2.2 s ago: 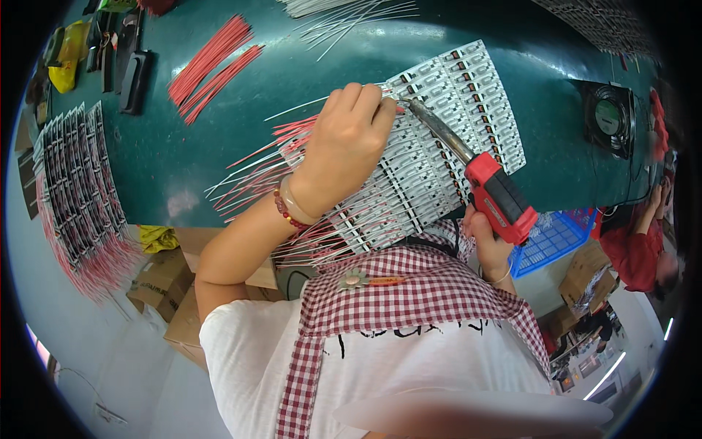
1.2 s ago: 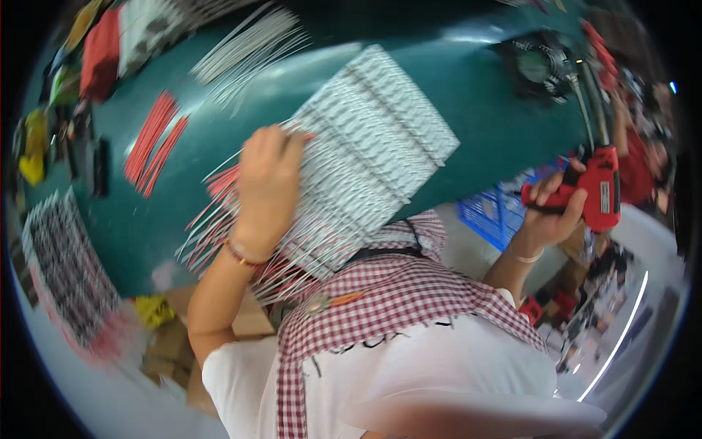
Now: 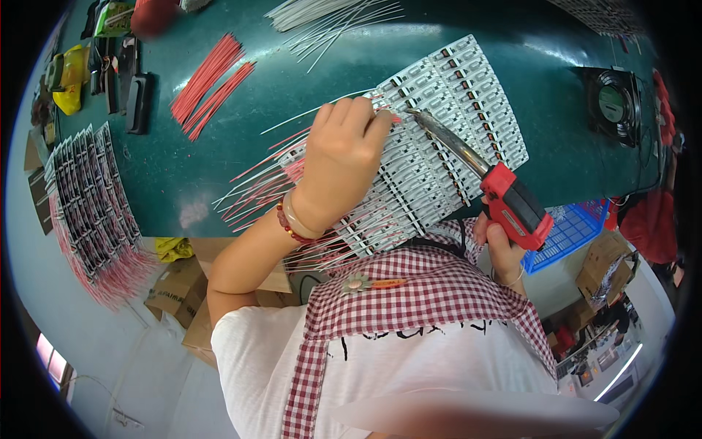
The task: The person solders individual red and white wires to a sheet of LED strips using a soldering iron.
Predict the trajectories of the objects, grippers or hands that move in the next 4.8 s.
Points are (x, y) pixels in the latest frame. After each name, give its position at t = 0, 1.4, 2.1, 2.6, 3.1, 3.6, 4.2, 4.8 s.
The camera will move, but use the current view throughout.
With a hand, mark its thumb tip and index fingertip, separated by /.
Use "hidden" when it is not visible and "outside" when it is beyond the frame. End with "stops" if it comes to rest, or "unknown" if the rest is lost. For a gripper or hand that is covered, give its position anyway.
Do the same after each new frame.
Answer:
red and black soldering gun: (500, 184) (495, 183) (506, 183) (498, 189) (489, 189) (491, 189) (513, 193) (496, 196)
small bunch of red wires: (301, 165) (303, 166) (304, 168) (308, 167) (310, 171) (310, 170) (312, 169) (315, 185)
left hand: (378, 134)/(387, 120) (379, 131)/(388, 119) (381, 130)/(386, 120) (385, 143)/(389, 128) (385, 140)/(396, 127) (385, 141)/(389, 132) (387, 142)/(387, 137) (391, 153)/(401, 138)
right hand: (484, 228)/(483, 206) (479, 223)/(479, 208) (485, 225)/(496, 190) (480, 230)/(487, 198) (472, 229)/(475, 209) (476, 227)/(477, 212) (495, 234)/(499, 195) (479, 236)/(482, 213)

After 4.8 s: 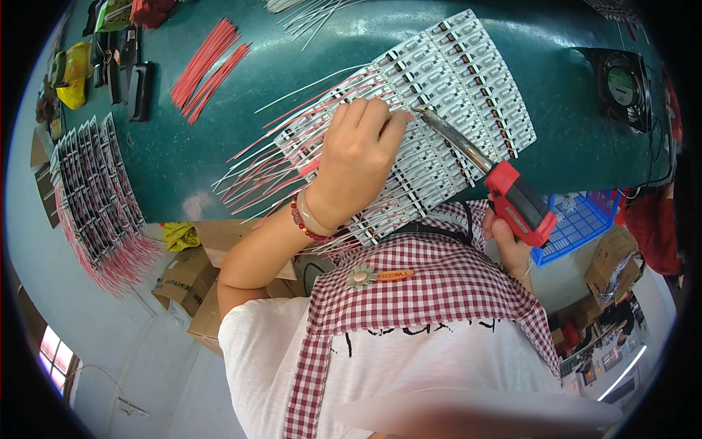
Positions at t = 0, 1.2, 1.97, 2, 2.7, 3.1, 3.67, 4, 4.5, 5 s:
red and black soldering gun: (503, 181) (507, 196) (516, 203) (515, 204) (506, 204) (517, 210) (505, 210) (511, 213) (507, 218) (502, 215)
small bunch of red wires: (314, 166) (318, 173) (319, 166) (321, 169) (326, 188) (325, 180) (328, 187) (329, 188) (333, 195) (335, 193)
left hand: (392, 133)/(402, 117) (401, 142)/(407, 127) (404, 140)/(407, 132) (405, 143)/(410, 134) (407, 149)/(411, 139) (404, 145)/(413, 137) (410, 157)/(417, 145) (416, 149)/(413, 149) (414, 161)/(419, 155) (418, 151)/(414, 155)
right hand: (486, 223)/(489, 198) (487, 234)/(488, 217) (493, 246)/(501, 206) (492, 246)/(500, 208) (485, 241)/(487, 227) (494, 251)/(501, 213) (487, 245)/(485, 231) (489, 246)/(489, 232) (487, 251)/(486, 240) (485, 248)/(484, 239)

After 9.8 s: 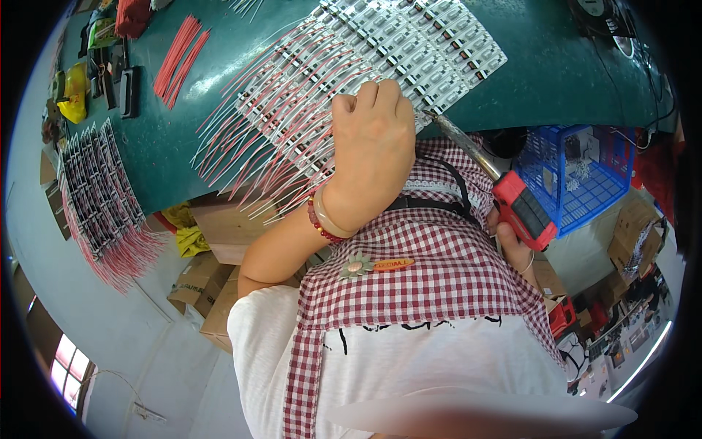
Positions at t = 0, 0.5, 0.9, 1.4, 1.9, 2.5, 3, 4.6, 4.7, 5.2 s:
red and black soldering gun: (509, 190) (513, 188) (532, 177) (531, 167) (530, 166) (527, 162) (525, 167) (502, 183) (504, 185) (571, 111)
single red wire: hidden hidden hidden hidden (206, 38) (206, 34) (246, 166) hidden (320, 183) hidden
left hand: (406, 118)/(401, 115) (405, 116)/(400, 112) (264, 52)/(253, 45) (204, 45)/(199, 46) (203, 44)/(198, 45) (202, 42)/(197, 44) (329, 79)/(332, 73) unknown
right hand: (490, 225)/(490, 215) (490, 224)/(491, 213) (515, 216)/(512, 177) (517, 208)/(514, 169) (515, 207)/(513, 169) (514, 202)/(510, 166) (514, 210)/(504, 168) (486, 210)/(484, 201) (486, 210)/(485, 201) (572, 153)/(539, 112)

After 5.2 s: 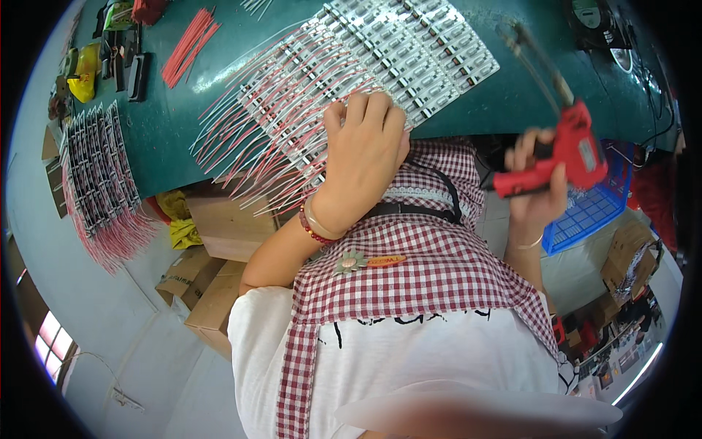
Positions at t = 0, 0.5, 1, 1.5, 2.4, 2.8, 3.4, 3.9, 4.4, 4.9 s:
red and black soldering gun: (571, 132) (527, 90) (569, 89) (579, 81) (586, 75) (586, 77) (586, 77) (594, 81) (589, 90) (540, 60)
sheet of white LED strips: (370, 76) (342, 93) (325, 99) stops
small bunch of white wires: hidden hidden outside outside outside outside outside outside (247, 53) (255, 13)
left hand: (397, 131)/(396, 123) (359, 131)/(354, 118) outside outside outside outside outside outside (330, 9)/(335, 1) outside
right hand: (570, 173)/(540, 131) (537, 123)/(507, 105) (572, 127)/(547, 102) (581, 121)/(556, 93) (589, 118)/(557, 88) (586, 117)/(556, 88) (588, 119)/(555, 91) (595, 128)/(560, 96) (587, 139)/(552, 106) (540, 104)/(510, 89)

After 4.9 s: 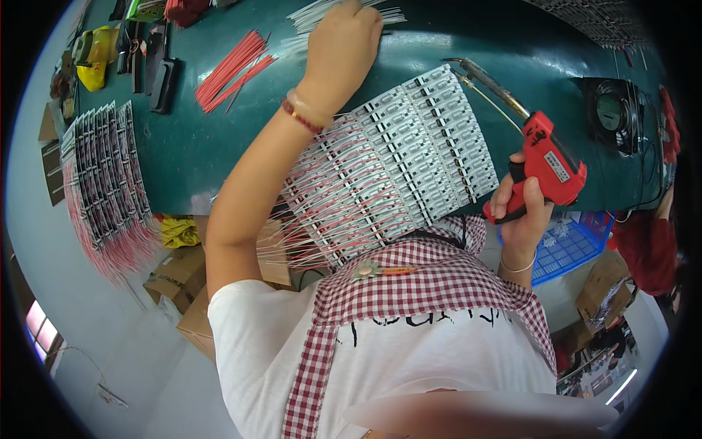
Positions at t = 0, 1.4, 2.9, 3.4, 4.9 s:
red and black soldering gun: (541, 138) (491, 151) (488, 150) (497, 153) (566, 179)
small bunch of white wires: (301, 44) (320, 102) (324, 104) (324, 104) (329, 115)
left hand: (376, 25)/(377, 21) (381, 105)/(400, 90) (386, 108)/(402, 92) (387, 108)/(401, 92) (392, 118)/(404, 101)
right hand: (534, 175)/(513, 155) (475, 193)/(479, 186) (470, 196)/(478, 185) (479, 197)/(481, 195) (561, 214)/(549, 184)

